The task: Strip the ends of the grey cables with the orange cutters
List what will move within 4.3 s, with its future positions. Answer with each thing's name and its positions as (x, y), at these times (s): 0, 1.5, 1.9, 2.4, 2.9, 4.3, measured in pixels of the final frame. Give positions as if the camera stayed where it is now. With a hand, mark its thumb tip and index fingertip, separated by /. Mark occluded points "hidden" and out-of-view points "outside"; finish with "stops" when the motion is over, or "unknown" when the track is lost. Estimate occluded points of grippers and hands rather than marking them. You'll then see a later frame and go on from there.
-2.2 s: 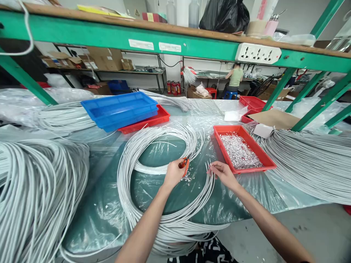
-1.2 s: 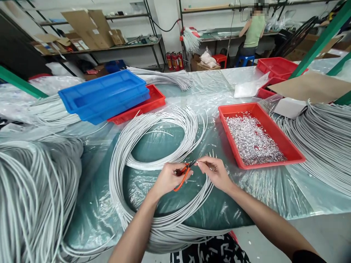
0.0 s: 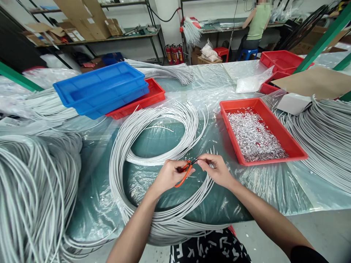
grey cable: (210, 180) (210, 181) (209, 186) (211, 183) (210, 181) (206, 186)
left hand: (193, 171)/(183, 176) (193, 175)/(178, 178) (196, 175)/(181, 180) (194, 175)/(179, 179) (197, 174)/(189, 176) (193, 170)/(192, 167)
right hand: (198, 160)/(196, 166) (200, 163)/(206, 170) (202, 164)/(201, 171) (200, 162)/(210, 172) (200, 161)/(201, 172) (196, 164)/(194, 175)

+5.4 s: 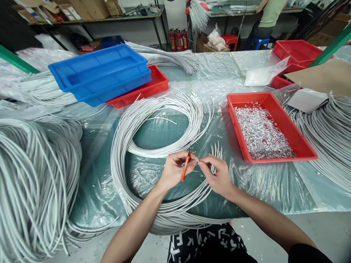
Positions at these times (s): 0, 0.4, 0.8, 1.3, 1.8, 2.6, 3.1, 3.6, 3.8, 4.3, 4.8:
left hand: (201, 166)/(197, 163) (201, 165)/(197, 163) (201, 166)/(197, 163) (201, 168)/(196, 165) (201, 166)/(197, 166) (199, 164)/(197, 164) (198, 167)/(197, 159) (198, 165)/(195, 161) (198, 165)/(194, 161) (198, 164)/(194, 162) (197, 160)/(193, 159)

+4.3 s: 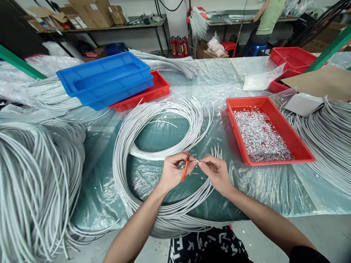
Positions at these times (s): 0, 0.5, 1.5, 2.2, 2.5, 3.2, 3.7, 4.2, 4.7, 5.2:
orange-handled cutters: (185, 167) (185, 164) (184, 165) (189, 164) (191, 167) (193, 170) (194, 171) (194, 172) (193, 171) (180, 159)
left hand: (198, 166)/(194, 164) (197, 162)/(193, 161) (196, 162)/(196, 159) (198, 164)/(192, 167) (201, 169)/(192, 172) (201, 173)/(190, 177) (204, 173)/(193, 178) (207, 175)/(199, 178) (205, 171)/(199, 175) (189, 151)/(189, 157)
right hand: (200, 163)/(198, 166) (201, 160)/(199, 166) (199, 162)/(196, 166) (205, 157)/(201, 161) (206, 158)/(204, 162) (207, 160)/(205, 163) (208, 160)/(207, 164) (208, 159)/(207, 163) (208, 158)/(205, 161) (209, 154)/(205, 148)

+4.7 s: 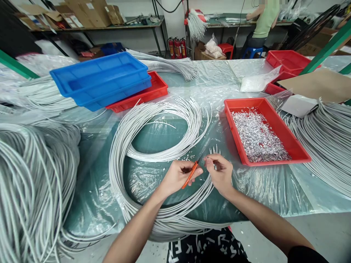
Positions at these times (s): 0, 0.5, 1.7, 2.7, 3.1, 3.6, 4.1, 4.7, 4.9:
orange-handled cutters: (191, 172) (178, 160) (185, 161) (183, 152) (191, 159) (192, 162) (191, 162) (190, 165) (190, 166)
grey cable: hidden hidden hidden (212, 179) (214, 177) (215, 179) (214, 180) (217, 174) (218, 177)
left hand: (204, 173)/(198, 177) (188, 153)/(187, 158) (193, 157)/(186, 162) (192, 146)/(183, 154) (198, 157)/(186, 163) (200, 162)/(187, 167) (199, 163)/(185, 166) (200, 166)/(186, 171) (202, 168)/(189, 174)
right hand: (207, 159)/(204, 162) (208, 155)/(204, 149) (243, 199)/(245, 211) (204, 148)/(201, 154) (209, 149)/(205, 156) (208, 152)/(202, 157) (206, 153)/(202, 158) (206, 155)/(207, 163) (206, 158)/(209, 165)

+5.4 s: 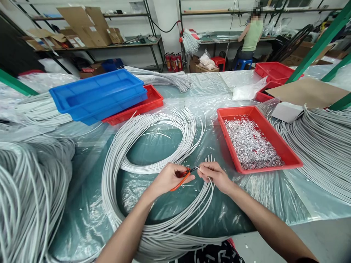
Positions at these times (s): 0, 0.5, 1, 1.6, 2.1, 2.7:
orange-handled cutters: (184, 178) (184, 177) (185, 179) (180, 175) (181, 175) (181, 171)
grey cable: (212, 187) (210, 187) (209, 194) (207, 197) (208, 198) (206, 195)
left hand: (194, 179)/(178, 182) (194, 178)/(178, 181) (197, 177)/(185, 185) (193, 173)/(193, 171) (194, 172)/(193, 172) (189, 170)/(189, 171)
right hand: (198, 167)/(202, 179) (197, 169)/(199, 177) (201, 167)/(199, 174) (195, 172)/(195, 177) (195, 172)/(194, 179) (195, 171)/(198, 182)

